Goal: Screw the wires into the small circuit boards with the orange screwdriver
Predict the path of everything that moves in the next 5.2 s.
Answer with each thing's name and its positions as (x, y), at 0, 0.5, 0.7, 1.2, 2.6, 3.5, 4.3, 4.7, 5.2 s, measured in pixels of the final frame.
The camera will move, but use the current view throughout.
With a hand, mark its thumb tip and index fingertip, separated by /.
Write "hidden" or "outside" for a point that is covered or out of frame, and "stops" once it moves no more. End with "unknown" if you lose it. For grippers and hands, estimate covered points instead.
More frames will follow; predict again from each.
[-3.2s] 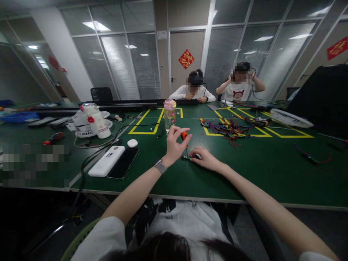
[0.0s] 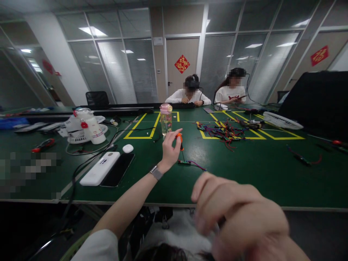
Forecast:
left hand: (180, 137)/(183, 130) (178, 137)/(182, 128) (181, 138)/(183, 128) (186, 140)/(187, 133) (183, 136)/(188, 132) (182, 135)/(186, 131) (184, 137)/(185, 133) stops
right hand: (215, 236)/(201, 235) (187, 160)/(187, 146) (186, 164)/(182, 153) (185, 165)/(181, 162) (185, 165)/(184, 162) stops

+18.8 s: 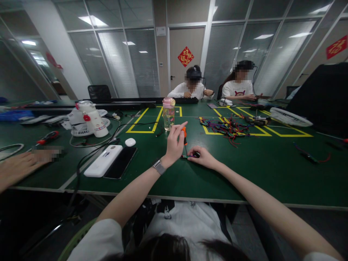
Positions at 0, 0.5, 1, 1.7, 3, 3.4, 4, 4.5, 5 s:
left hand: (183, 131)/(188, 123) (184, 131)/(189, 123) (184, 131)/(189, 123) (191, 134)/(190, 128) (184, 132)/(189, 123) stops

